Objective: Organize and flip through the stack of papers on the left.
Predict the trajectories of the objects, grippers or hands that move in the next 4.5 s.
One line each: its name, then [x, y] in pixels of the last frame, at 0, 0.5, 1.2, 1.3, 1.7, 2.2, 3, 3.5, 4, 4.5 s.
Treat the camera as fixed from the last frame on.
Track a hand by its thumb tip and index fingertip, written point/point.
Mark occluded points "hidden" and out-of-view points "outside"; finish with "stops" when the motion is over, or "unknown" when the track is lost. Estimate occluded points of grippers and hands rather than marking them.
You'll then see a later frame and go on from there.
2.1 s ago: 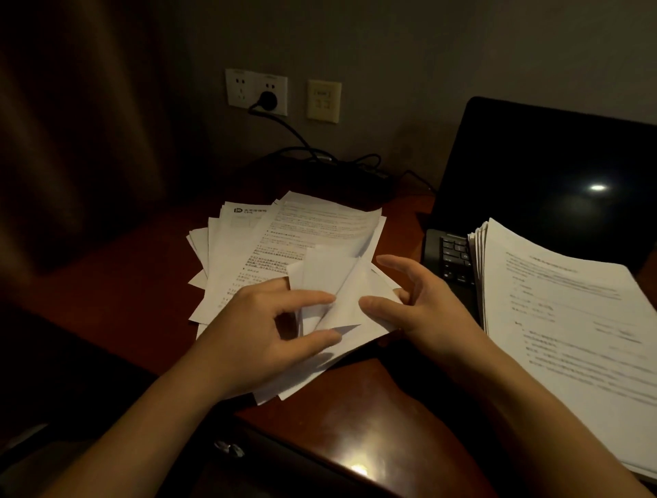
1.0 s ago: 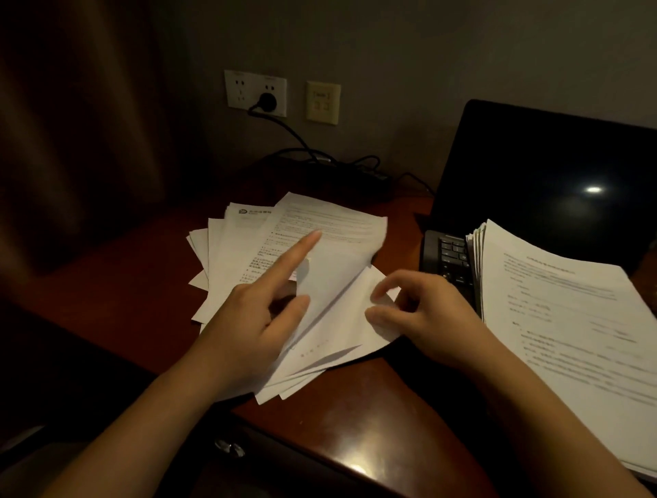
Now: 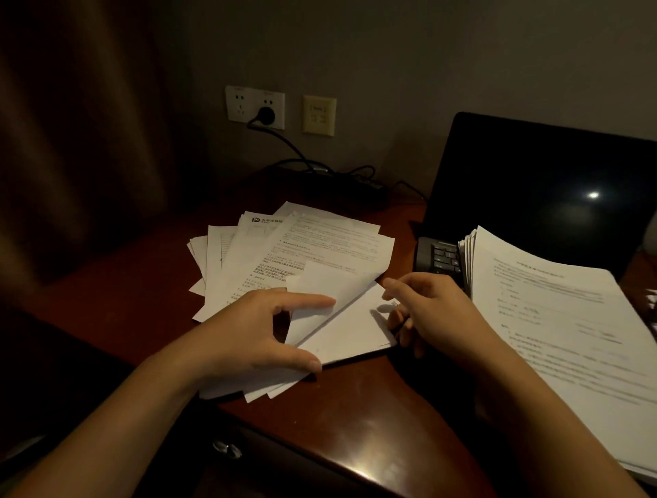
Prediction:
sheaf of dense text pages: [306, 277] [306, 280] [330, 280] [349, 284] [359, 254] [381, 134] [385, 190] [541, 274] [586, 350] [592, 361]
left hand: [325, 363]/[337, 297] [342, 356]/[343, 294] [322, 309]/[307, 227] [350, 337]/[339, 246] [294, 257]/[273, 209] [295, 149]/[287, 115] [327, 219]/[317, 164] [461, 246]/[469, 209] [501, 311]/[506, 266] [541, 338]/[517, 318]
right hand: [383, 280]/[380, 297] [363, 326]/[368, 266] [391, 253]/[363, 284] [380, 272]/[363, 283] [399, 290]/[390, 262] [419, 204]/[422, 182] [424, 235]/[433, 211] [598, 294]/[592, 273] outside [656, 353]/[654, 344]

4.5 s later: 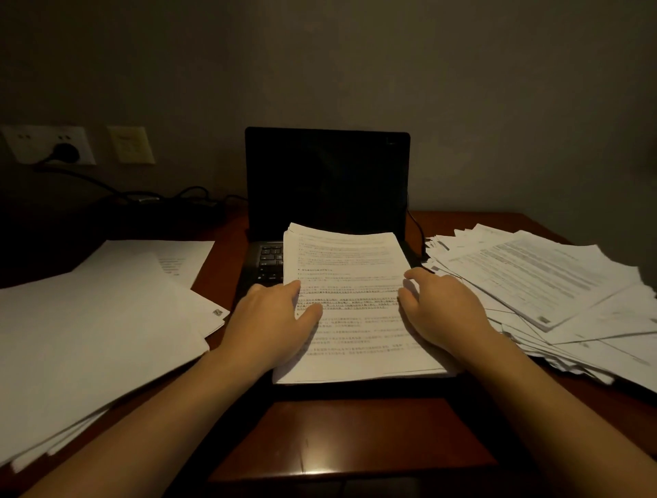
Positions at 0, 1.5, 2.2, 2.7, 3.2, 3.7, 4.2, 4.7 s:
sheaf of dense text pages: [354, 304] [364, 291] stops
sheaf with red-stamped table page: [87, 344] [47, 331] [27, 330] [29, 333] [20, 336] [16, 337] [24, 337] [26, 338]
left hand: [321, 299]/[313, 289] [104, 334]/[125, 307] [90, 340]/[95, 301] [99, 347]/[107, 327] [83, 338]/[66, 312] [103, 360]/[107, 325] [92, 350]/[101, 322] [97, 354]/[101, 311]
right hand: [401, 283]/[406, 277] [151, 350]/[155, 294] [142, 333]/[162, 284] [131, 324]/[156, 280] [151, 323]/[163, 303] [141, 327]/[153, 300] [138, 327]/[155, 296] [138, 319]/[153, 303]

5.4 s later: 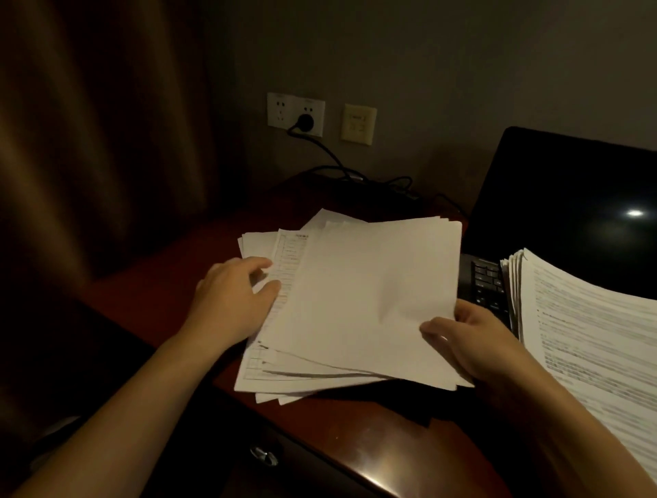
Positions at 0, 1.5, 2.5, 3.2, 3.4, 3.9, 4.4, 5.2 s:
sheaf with red-stamped table page: [364, 303] [365, 282] [393, 214] [395, 205] [395, 205] [481, 245] [557, 357] [560, 365]
left hand: [279, 277]/[271, 255] [330, 175]/[352, 180] [335, 204]/[331, 192] [348, 191]/[344, 165] [339, 208]/[329, 181] [442, 236]/[420, 173] [540, 322]/[555, 277] [568, 346]/[548, 312]
right hand: [421, 327]/[416, 317] [499, 260]/[436, 283] [449, 260]/[450, 239] [446, 221]/[460, 191] [448, 233]/[459, 209] [582, 265]/[619, 221] outside outside

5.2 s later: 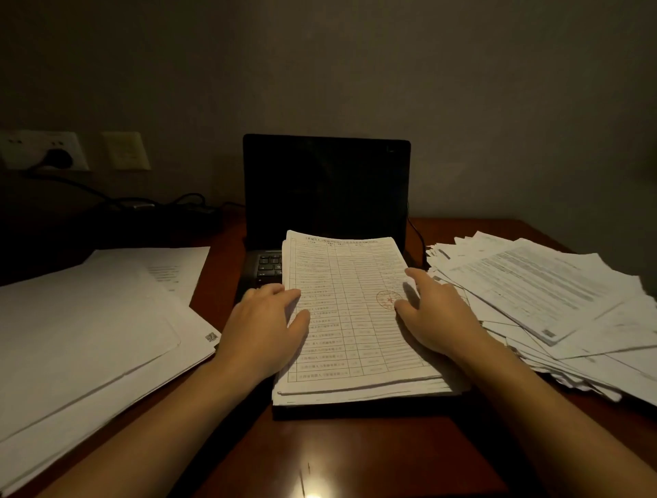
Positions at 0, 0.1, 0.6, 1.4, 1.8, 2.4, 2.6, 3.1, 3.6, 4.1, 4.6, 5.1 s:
sheaf with red-stamped table page: [351, 313] [353, 313] [378, 297] stops
sheaf of blank-backed sheets: [82, 349] [82, 349] [82, 349] [131, 343] [113, 349] [109, 351] [109, 349] [109, 350] [107, 351] [103, 354] [104, 350] [107, 347]
left hand: [307, 302]/[299, 280] [310, 302]/[299, 278] [228, 307]/[218, 284] [93, 362]/[105, 325] [104, 388]/[104, 317] [91, 383]/[104, 340] [88, 424]/[102, 334] [25, 370]/outside [17, 365]/outside [37, 376]/[5, 306] [66, 415]/[82, 341] [60, 374]/[74, 355]
right hand: [393, 298]/[402, 264] [391, 296]/[402, 263] [279, 296]/[282, 278] [130, 361]/[147, 303] [114, 358]/[143, 292] [126, 358]/[156, 294] [132, 371]/[145, 298] [134, 363]/[148, 293] [135, 358]/[149, 292] [162, 312]/[177, 271] [154, 359]/[165, 292] [153, 351]/[166, 293]

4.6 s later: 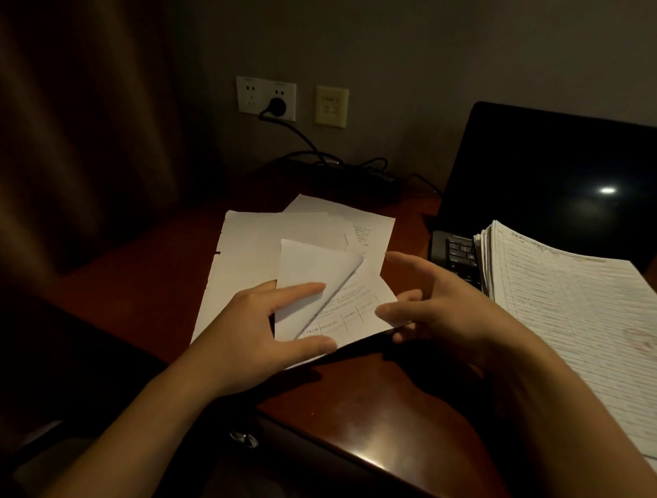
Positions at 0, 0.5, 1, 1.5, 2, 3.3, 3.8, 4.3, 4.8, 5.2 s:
sheaf of blank-backed sheets: [287, 282] [286, 280] [286, 281] [286, 275] [384, 259] [414, 264] [391, 273] [392, 278] [400, 279] [386, 316]
sheaf of signed forms: [361, 228] [361, 228] [361, 228] [361, 228] [299, 240] [250, 288] [246, 320] [260, 244] [310, 211] [393, 203]
left hand: [327, 343]/[324, 278] [306, 301]/[324, 290] [332, 322]/[334, 295] [334, 309]/[339, 245] [295, 251]/[294, 234] [298, 269]/[286, 262] [269, 263]/[233, 244] [250, 187]/[248, 194] [328, 118]/[347, 141] [345, 147]/[345, 156]
right hand: [377, 316]/[383, 253] [374, 308]/[381, 254] [357, 289]/[375, 245] [380, 266]/[367, 263] [451, 283]/[438, 266] [471, 271]/[461, 250] [449, 272]/[441, 251] [442, 276]/[436, 257] [475, 237]/[431, 259] [493, 242]/[447, 249]

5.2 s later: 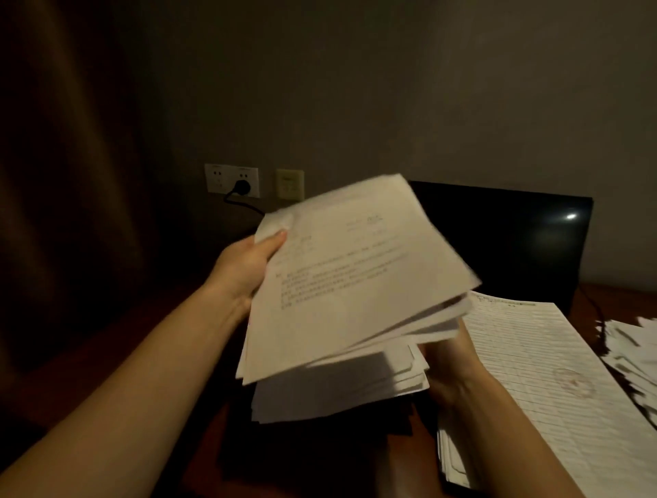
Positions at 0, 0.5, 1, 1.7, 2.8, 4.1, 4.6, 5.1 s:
sheaf of signed forms: [344, 272] [327, 358] [334, 321] [325, 267] [510, 375] [520, 389] [496, 340] [356, 291]
thick stack of documents: hidden hidden hidden hidden [544, 496] [541, 418] [515, 360] [358, 299]
left hand: [290, 234]/[293, 240] [295, 319]/[282, 304] [279, 296]/[283, 295] [287, 284]/[284, 266] [450, 357]/[429, 302] [469, 374]/[467, 359] [450, 341]/[438, 322] [313, 294]/[308, 264]
right hand: [428, 302]/[390, 313] [371, 345]/[373, 334] [380, 321]/[376, 303] [347, 298]/[357, 275] [586, 378]/[588, 345] [620, 433]/[614, 431] [611, 399]/[598, 370] [407, 328]/[403, 295]

